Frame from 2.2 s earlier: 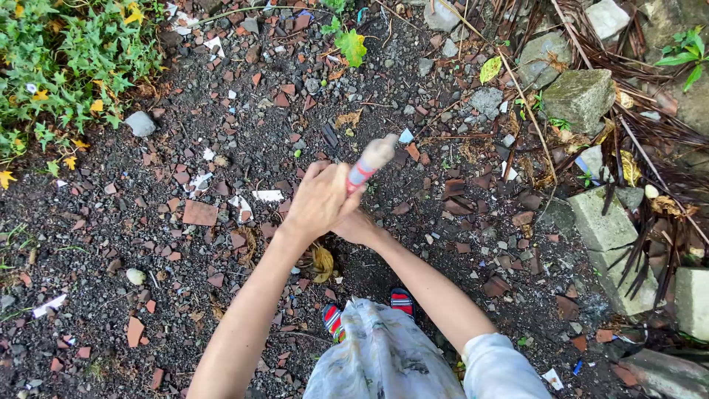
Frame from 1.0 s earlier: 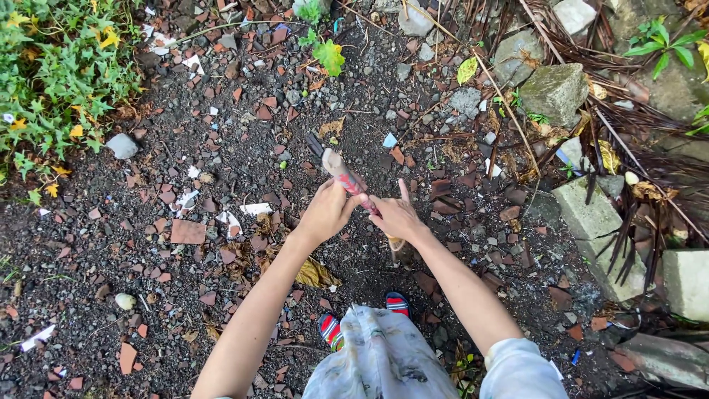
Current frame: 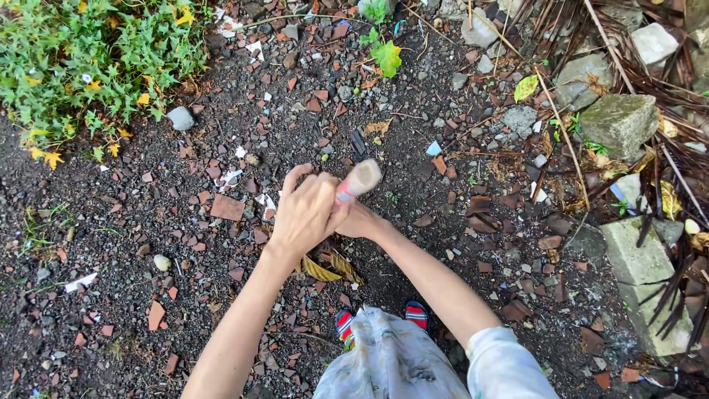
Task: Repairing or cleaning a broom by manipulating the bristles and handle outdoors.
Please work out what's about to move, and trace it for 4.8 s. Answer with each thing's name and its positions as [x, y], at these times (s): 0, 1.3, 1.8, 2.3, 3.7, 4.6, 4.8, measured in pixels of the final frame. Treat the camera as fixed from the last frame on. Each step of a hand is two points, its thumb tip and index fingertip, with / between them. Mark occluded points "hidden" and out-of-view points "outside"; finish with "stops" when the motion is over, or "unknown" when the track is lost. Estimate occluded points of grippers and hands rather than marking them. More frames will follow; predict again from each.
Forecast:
broom with red patterned handle: [347, 193] [346, 211] [368, 183] [449, 168] [536, 182] [559, 175] [571, 161]
left hand: [347, 198]/[330, 192] [344, 221]/[336, 207] [379, 198]/[371, 181] [465, 184]/[469, 165] [540, 189]/[553, 162] [512, 151]/[533, 132] [522, 139]/[545, 114]
right hand: [321, 219]/[323, 214] [318, 227]/[321, 220] [385, 205]/[386, 197] [458, 193]/[462, 181] [506, 202]/[512, 194] [525, 184]/[526, 193] [538, 176]/[543, 184]

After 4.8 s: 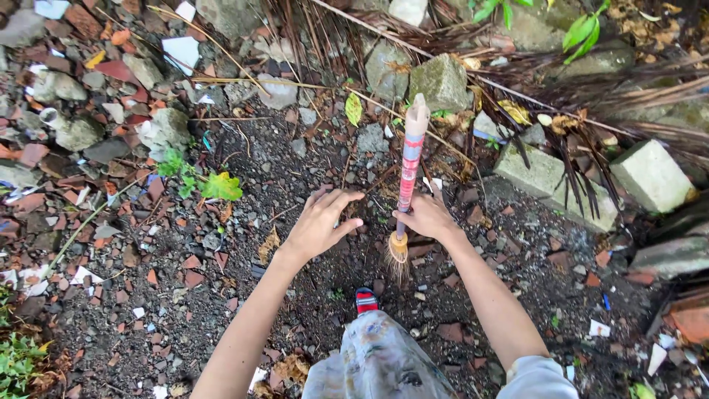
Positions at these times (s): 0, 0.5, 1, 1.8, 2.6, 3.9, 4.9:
broom with red patterned handle: [407, 186] [418, 156] [450, 159] [476, 176] [420, 181] [460, 140] [506, 135]
left hand: [360, 223]/[358, 193] [376, 196]/[371, 167] [408, 196]/[407, 169] [416, 200]/[423, 175] [411, 185]/[433, 146] [402, 170]/[403, 144] [403, 175]/[403, 152]
right hand: [396, 215]/[405, 215] [408, 187]/[413, 183] [431, 190]/[438, 189] [452, 199]/[459, 194] [429, 188]/[434, 179] [445, 159]/[452, 150] [456, 150]/[460, 144]

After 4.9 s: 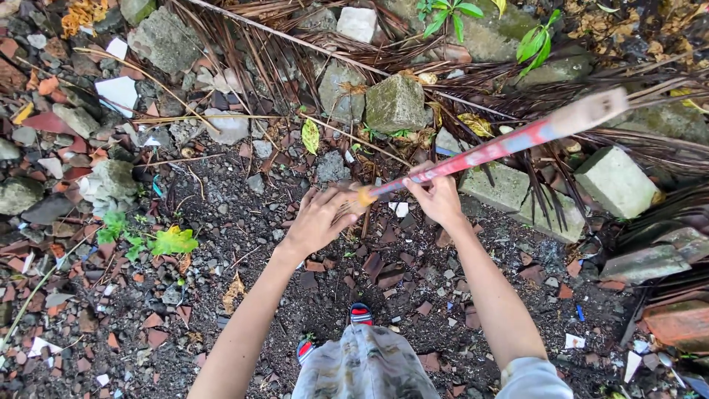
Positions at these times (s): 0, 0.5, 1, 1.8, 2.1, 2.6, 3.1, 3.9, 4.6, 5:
broom with red patterned handle: [454, 165] [439, 183] [473, 160] [499, 200] [525, 189] [474, 199] [485, 178] [451, 187] [450, 163] [401, 171]
left hand: [355, 219]/[353, 195] [343, 221]/[341, 199] [354, 219]/[355, 193] [376, 225]/[379, 203] [390, 225]/[396, 201] [374, 224]/[376, 202] [367, 221]/[365, 198] [350, 224]/[349, 202] [343, 225]/[346, 201] [319, 227]/[317, 203]
right hand: [407, 183]/[412, 177] [410, 189]/[421, 191] [425, 170]/[433, 172] [469, 195]/[478, 198] [478, 191]/[483, 194] [454, 182]/[458, 180] [441, 187]/[440, 186] [434, 182]/[437, 179] [396, 190]/[398, 183] [391, 183]/[393, 178]

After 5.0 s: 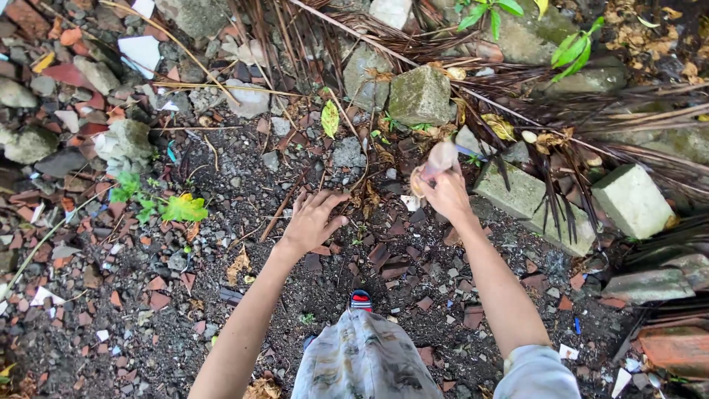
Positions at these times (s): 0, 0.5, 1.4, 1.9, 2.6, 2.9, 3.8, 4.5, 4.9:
broom with red patterned handle: [432, 170] [413, 168] [372, 183] [299, 221] [299, 197] [321, 207] [254, 196] [258, 219] [271, 215]
left hand: [345, 220]/[345, 195] [332, 223]/[334, 197] [316, 221]/[306, 183] [309, 226]/[301, 216] [298, 224]/[286, 193] [313, 225]/[307, 209] [246, 215]/[228, 198] [261, 227]/[240, 219] [264, 222]/[251, 209]
right hand: [420, 181]/[422, 176] [375, 192]/[377, 188] [360, 191]/[359, 185] [320, 220]/[318, 203] [327, 207]/[323, 200] [334, 212]/[321, 200] [245, 257]/[239, 239] [285, 203]/[287, 202] [284, 232]/[280, 232]

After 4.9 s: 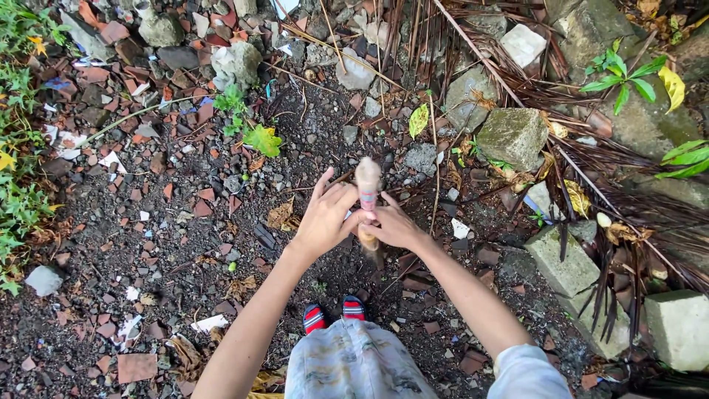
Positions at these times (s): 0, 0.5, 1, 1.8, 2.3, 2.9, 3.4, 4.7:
broom with red patterned handle: [368, 207] [344, 193] [370, 203] [298, 210] [307, 227] [336, 178] [369, 132] [395, 144]
left hand: [370, 216]/[363, 198] [357, 212]/[352, 199] [366, 217]/[352, 204] [303, 222]/[293, 208] [293, 241]/[278, 228] [282, 233]/[276, 210] [299, 226]/[296, 206] [302, 223]/[300, 204]
right hand: [365, 224]/[360, 222] [357, 205]/[357, 197] [354, 215]/[354, 214] [322, 201]/[320, 197] [293, 236]/[294, 231] [339, 175]/[329, 169] [349, 161]/[350, 154] [354, 159]/[355, 153]

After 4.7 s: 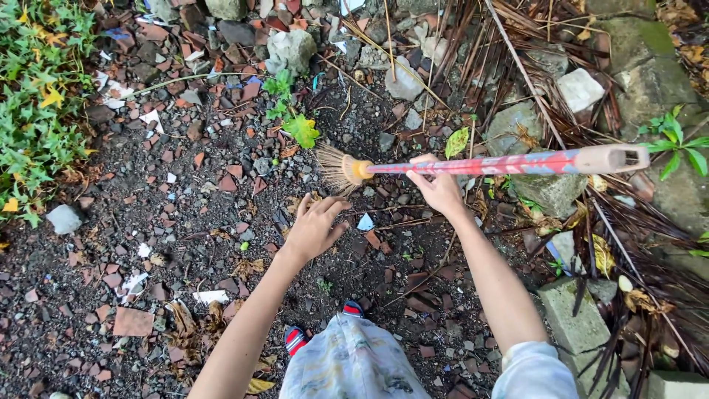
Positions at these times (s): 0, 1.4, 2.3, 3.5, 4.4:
broom with red patterned handle: [454, 167] [403, 178] [400, 175] [377, 184] [382, 163]
left hand: [346, 224]/[348, 206] [338, 229]/[338, 210] [335, 226]/[335, 205] [323, 232]/[323, 212] [318, 233]/[316, 214]
right hand: [410, 173]/[411, 167] [393, 170]/[392, 168] [383, 175]/[383, 167] [376, 174]/[369, 162] [367, 178]/[372, 176]

